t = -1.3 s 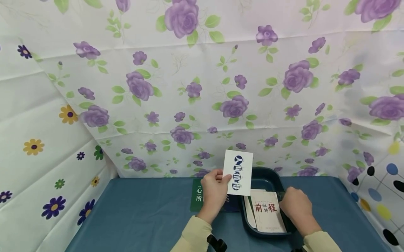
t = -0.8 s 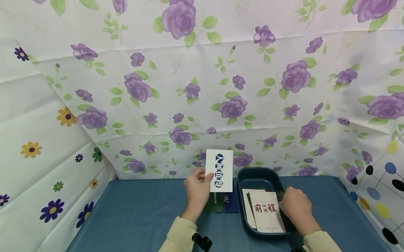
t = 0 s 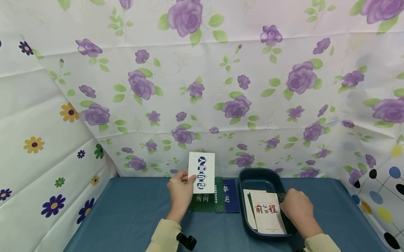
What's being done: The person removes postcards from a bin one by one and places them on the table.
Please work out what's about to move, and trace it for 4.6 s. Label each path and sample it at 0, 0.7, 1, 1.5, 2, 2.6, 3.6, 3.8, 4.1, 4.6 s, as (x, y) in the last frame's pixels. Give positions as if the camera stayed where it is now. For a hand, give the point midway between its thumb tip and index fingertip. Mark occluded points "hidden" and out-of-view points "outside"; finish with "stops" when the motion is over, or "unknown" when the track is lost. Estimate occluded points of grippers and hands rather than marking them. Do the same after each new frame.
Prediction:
white postcard with blue circle lettering: (201, 172) (190, 178) (189, 183) (192, 190) stops
left hand: (191, 172) (181, 176) (180, 181) (182, 188) (183, 189) (183, 194) (182, 195) (183, 196) (183, 193) (199, 178)

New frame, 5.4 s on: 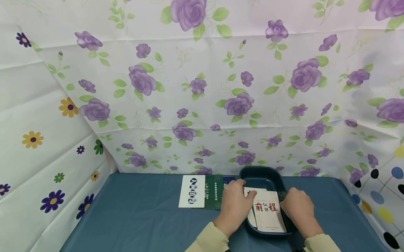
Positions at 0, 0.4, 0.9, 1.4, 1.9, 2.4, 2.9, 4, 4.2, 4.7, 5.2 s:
cream postcard with red characters: (268, 211) (268, 211) (271, 209) (272, 210) (271, 211) (271, 209) (271, 208) (266, 203) (266, 202) (261, 191) (246, 181)
left hand: (247, 185) (261, 197) (266, 205) (265, 211) (260, 210) (256, 203) (259, 203) (257, 199) (255, 197) (249, 188) (234, 178)

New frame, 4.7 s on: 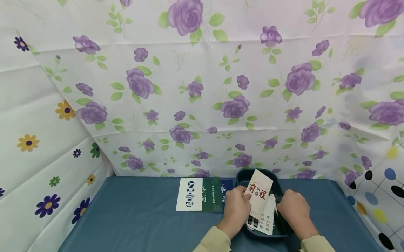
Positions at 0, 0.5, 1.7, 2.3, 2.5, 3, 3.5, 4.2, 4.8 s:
cream postcard with red characters: (258, 193) (243, 183) (201, 172) (182, 176) (179, 181) (175, 189) (176, 192) stops
left hand: (246, 190) (231, 181) (191, 171) (173, 176) (170, 180) (165, 188) (166, 190) (165, 193) (167, 195)

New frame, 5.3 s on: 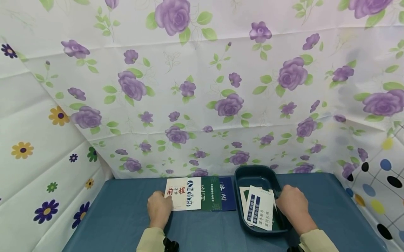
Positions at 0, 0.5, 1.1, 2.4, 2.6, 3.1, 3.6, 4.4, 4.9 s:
white postcard with navy text stripes: (259, 208) (259, 208) (259, 208) (259, 208) (259, 208) (266, 202) stops
left hand: (166, 196) (166, 196) (172, 182) (248, 184) (255, 190) (261, 201) (258, 204) (256, 204) (254, 201)

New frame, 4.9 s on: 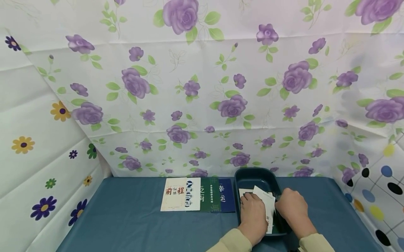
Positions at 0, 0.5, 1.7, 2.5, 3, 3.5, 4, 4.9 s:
white postcard with navy text stripes: (267, 206) (266, 209) (258, 200) (241, 182) (219, 174) (196, 172) (176, 174) (158, 188)
left hand: (253, 204) (253, 201) (248, 195) (231, 178) (210, 171) (187, 170) (167, 171) (149, 185)

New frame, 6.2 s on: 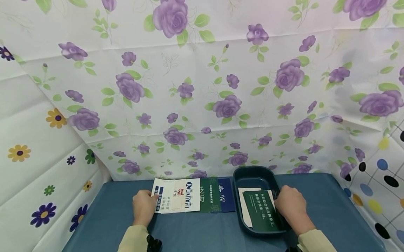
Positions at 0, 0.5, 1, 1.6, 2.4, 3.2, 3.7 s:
left hand: (154, 193) (154, 195) (155, 195) (154, 194) (173, 173) (226, 175) (251, 192)

